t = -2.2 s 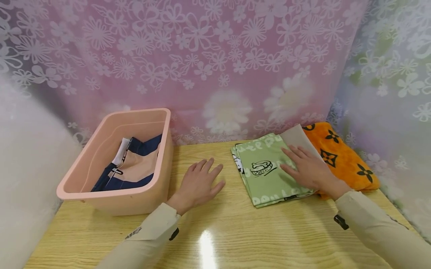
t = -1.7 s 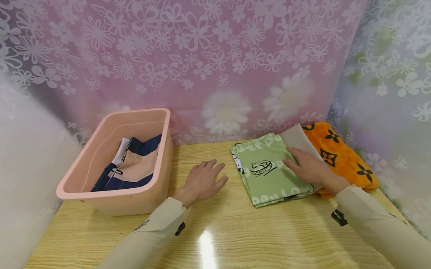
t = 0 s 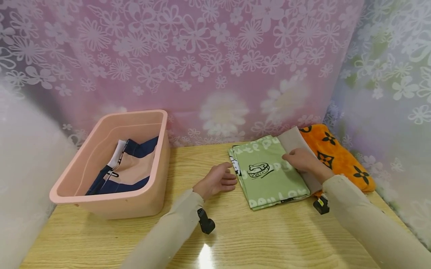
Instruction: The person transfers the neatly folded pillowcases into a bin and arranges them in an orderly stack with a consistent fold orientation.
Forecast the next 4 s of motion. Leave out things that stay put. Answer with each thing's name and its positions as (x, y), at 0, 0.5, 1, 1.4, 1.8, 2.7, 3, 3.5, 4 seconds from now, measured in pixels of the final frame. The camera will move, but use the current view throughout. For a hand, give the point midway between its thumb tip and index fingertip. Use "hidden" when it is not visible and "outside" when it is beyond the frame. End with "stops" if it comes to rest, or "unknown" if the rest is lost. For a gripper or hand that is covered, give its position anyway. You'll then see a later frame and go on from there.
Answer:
green patterned pillowcase: (268, 172) (269, 172) (267, 172) (268, 172) (266, 172) (256, 158) (248, 153) (238, 146) (210, 133)
left hand: (235, 167) (243, 168) (248, 170) (247, 172) (245, 170) (231, 151) (223, 146) (209, 136) (185, 119)
right hand: (291, 161) (290, 163) (289, 162) (292, 163) (286, 159) (280, 139) (273, 133) (265, 125) (243, 116)

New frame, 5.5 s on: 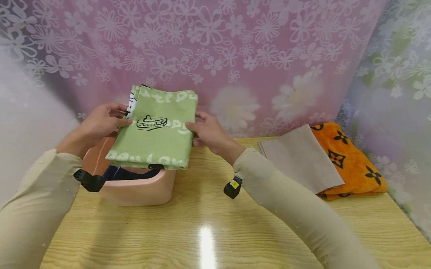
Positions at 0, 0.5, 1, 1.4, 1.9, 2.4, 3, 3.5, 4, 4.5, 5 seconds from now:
green patterned pillowcase: (158, 127) (143, 129) (138, 132) (136, 135) (133, 138) (136, 138) (133, 142) (143, 156) stops
left hand: (139, 117) (127, 120) (120, 126) (118, 131) (117, 133) (118, 133) (118, 132) (129, 130) (141, 128) (165, 121) (185, 135)
right hand: (192, 118) (178, 121) (168, 121) (166, 123) (165, 125) (165, 127) (163, 133) (162, 133) (174, 129) (193, 129) (220, 133)

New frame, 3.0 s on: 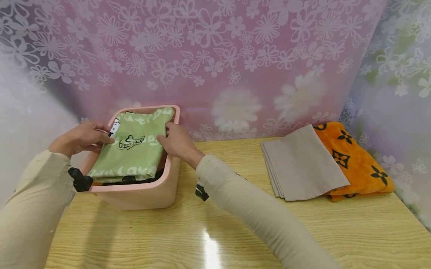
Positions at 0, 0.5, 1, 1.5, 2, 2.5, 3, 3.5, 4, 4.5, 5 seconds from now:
green patterned pillowcase: (134, 145) (145, 159) stops
left hand: (120, 136) (131, 134) (143, 131) (167, 124) (186, 137) (214, 160) (231, 175) (234, 178) (239, 179) (243, 174) (249, 168)
right hand: (165, 135) (163, 136) (176, 131) (194, 131) (222, 134) (244, 148) (258, 162) (266, 167) (275, 168) (285, 165) (300, 155)

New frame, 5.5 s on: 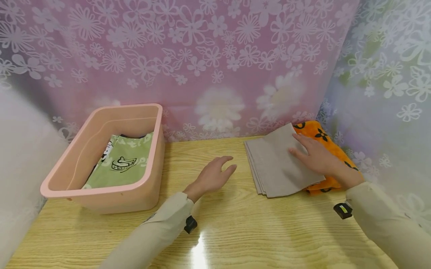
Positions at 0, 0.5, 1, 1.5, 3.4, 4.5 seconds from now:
plain grey pillowcase: (282, 162) (282, 162) (282, 162) (283, 161) (283, 161) (272, 156)
left hand: (240, 161) (245, 162) (251, 164) (254, 164) (263, 163) (249, 154)
right hand: (294, 141) (304, 138) (307, 142) (306, 147) (303, 147) (292, 140)

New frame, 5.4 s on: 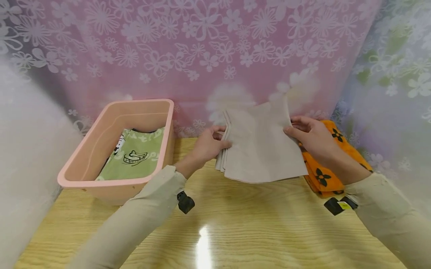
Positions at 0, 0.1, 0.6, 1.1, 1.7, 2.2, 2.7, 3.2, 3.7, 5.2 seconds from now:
plain grey pillowcase: (260, 143) (255, 141) (237, 135) (214, 131) (186, 131) (165, 132) (143, 135) (130, 137) (119, 141) (126, 142)
left hand: (236, 136) (232, 134) (214, 127) (194, 124) (169, 124) (153, 125) (135, 123) (122, 124) (109, 135) (112, 140)
right hand: (288, 123) (284, 122) (266, 115) (244, 113) (217, 114) (199, 115) (180, 117) (166, 121) (156, 122) (157, 125)

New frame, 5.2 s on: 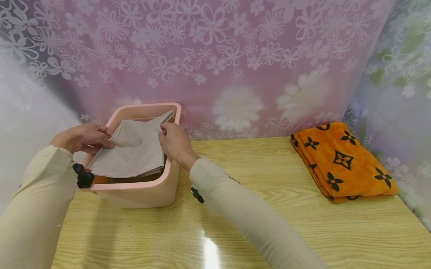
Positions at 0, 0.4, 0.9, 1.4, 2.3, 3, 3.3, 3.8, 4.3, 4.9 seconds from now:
plain grey pillowcase: (133, 148) (134, 149) (135, 150) (150, 164) stops
left hand: (121, 144) (122, 144) (123, 143) (130, 137) (180, 135) (219, 160) (230, 169) (235, 178) (241, 180) (250, 178)
right hand: (165, 129) (165, 128) (166, 136) (162, 137) (220, 137) (256, 156) (262, 163) (269, 171) (279, 173) (299, 163)

